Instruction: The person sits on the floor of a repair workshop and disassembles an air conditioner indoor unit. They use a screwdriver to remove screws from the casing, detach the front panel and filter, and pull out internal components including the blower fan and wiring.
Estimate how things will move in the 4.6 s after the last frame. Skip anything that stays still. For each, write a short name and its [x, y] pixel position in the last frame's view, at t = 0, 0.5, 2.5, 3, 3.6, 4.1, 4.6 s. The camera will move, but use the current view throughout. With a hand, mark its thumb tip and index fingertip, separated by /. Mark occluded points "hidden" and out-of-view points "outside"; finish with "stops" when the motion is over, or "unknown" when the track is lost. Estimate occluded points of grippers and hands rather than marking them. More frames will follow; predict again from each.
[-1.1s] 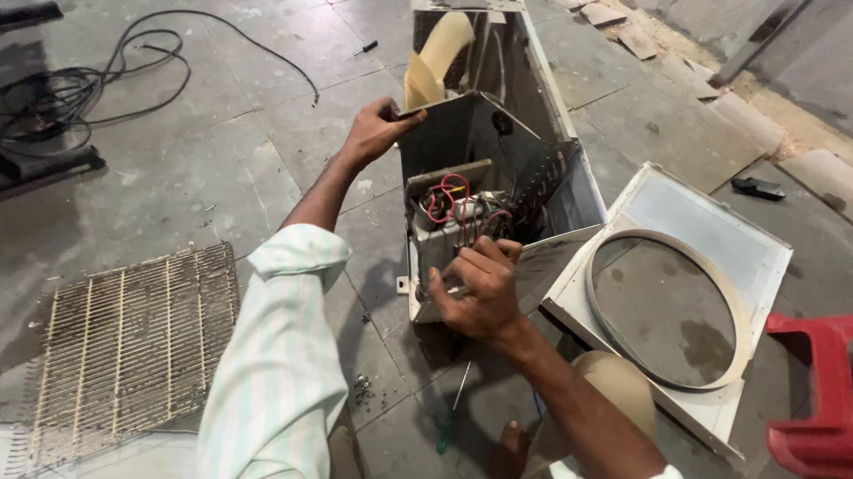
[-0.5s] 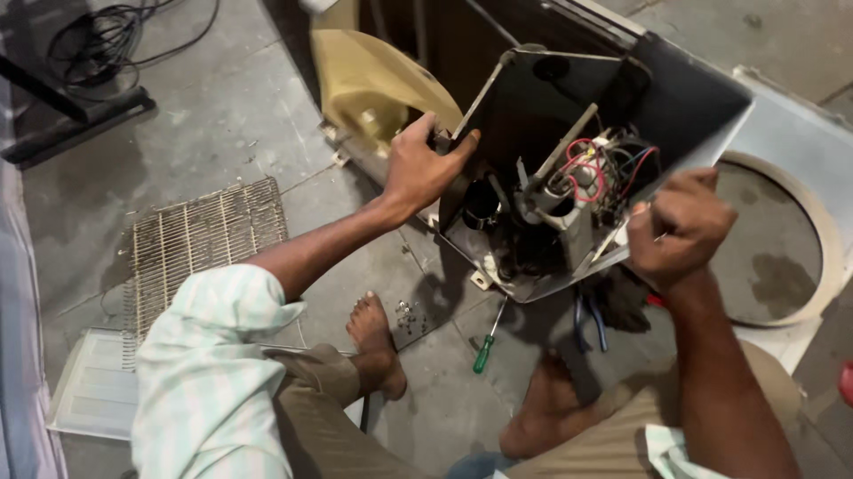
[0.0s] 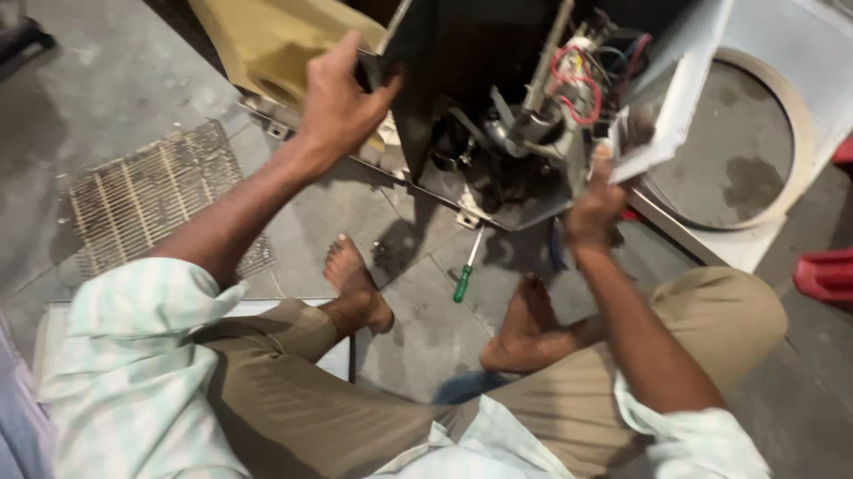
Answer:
open air conditioner unit with yellow fan: [446, 90] [475, 81] [404, 70] [377, 96] [385, 129] stops
left hand: [399, 67]/[369, 65] [430, 77]/[403, 86] [362, 149]/[351, 132] [387, 222]/[382, 206] [347, 343]/[330, 330] [372, 342]/[364, 335] [232, 355]/[190, 306]
right hand: [603, 143]/[623, 124] [594, 108]/[594, 96] unknown

